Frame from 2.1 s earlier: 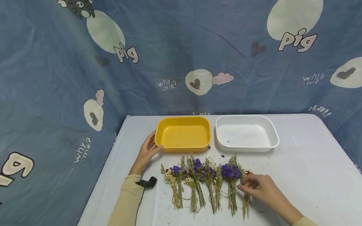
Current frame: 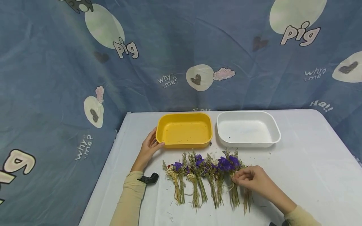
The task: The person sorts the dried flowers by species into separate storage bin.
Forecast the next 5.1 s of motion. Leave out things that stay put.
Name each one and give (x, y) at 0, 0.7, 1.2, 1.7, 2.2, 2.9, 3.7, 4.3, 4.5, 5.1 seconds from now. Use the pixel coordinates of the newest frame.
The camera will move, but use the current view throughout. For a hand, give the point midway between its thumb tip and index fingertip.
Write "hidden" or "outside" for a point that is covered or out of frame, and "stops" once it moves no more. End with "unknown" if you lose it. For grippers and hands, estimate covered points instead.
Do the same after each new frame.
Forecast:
purple dried flower bunch: (232, 175) (221, 156) (209, 144) (197, 135) (188, 131) (180, 129) (177, 135) stops
right hand: (227, 179) (217, 160) (204, 146) (194, 136) (185, 133) (177, 131) (176, 136) (176, 134) (176, 132) (177, 124)

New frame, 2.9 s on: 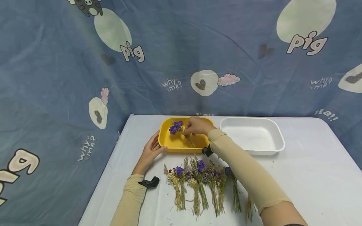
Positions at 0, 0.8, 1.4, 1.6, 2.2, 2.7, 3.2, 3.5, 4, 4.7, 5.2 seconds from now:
purple dried flower bunch: (183, 132) (180, 138) stops
right hand: (179, 135) (179, 140) (179, 138) (178, 135) (180, 128) (188, 136) (195, 156) (199, 170) (199, 184) (195, 188) (194, 189)

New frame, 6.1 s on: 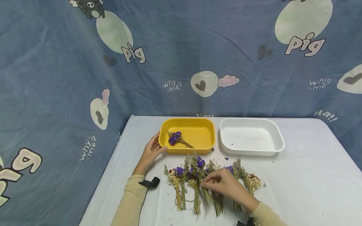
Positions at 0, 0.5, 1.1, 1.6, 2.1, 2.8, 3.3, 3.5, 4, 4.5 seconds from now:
purple and green dried flower bunch: (201, 179) (202, 172) (201, 156) (198, 147) (194, 135) (189, 131) (187, 132) (186, 133) stops
right hand: (196, 185) (197, 177) (196, 162) (193, 152) (190, 141) (186, 136) stops

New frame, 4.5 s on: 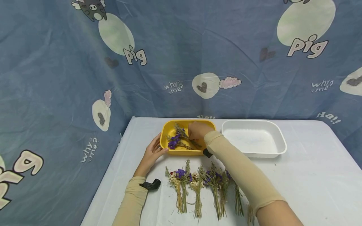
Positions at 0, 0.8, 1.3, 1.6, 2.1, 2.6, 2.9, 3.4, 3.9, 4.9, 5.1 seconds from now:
right hand: (187, 139) (185, 133) (191, 132) (197, 134) (208, 144) (217, 156) (221, 164) (227, 178) (230, 188) stops

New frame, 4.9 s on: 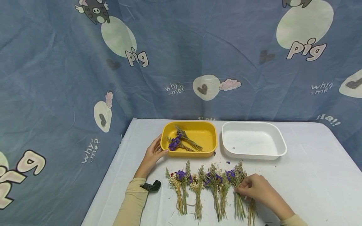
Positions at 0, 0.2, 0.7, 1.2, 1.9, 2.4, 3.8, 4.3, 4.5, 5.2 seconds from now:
purple and green dried flower bunch: (238, 189) (238, 189) (240, 190) (240, 189) (240, 190) (243, 182) (231, 162) (225, 155) (222, 151) (211, 139)
right hand: (231, 192) (233, 191) (235, 191) (236, 190) (235, 193) (236, 182) (223, 162) (218, 154) (214, 150) (205, 141)

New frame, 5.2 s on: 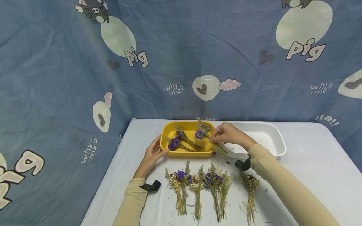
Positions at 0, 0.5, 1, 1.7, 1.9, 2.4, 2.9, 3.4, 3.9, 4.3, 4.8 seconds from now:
purple and green dried flower bunch: (210, 139) (202, 136) (197, 136) (193, 139) stops
right hand: (205, 141) (196, 138) (193, 138) (191, 141) (191, 141) (191, 141) (190, 137) (196, 143) (204, 154) (211, 166) (214, 179)

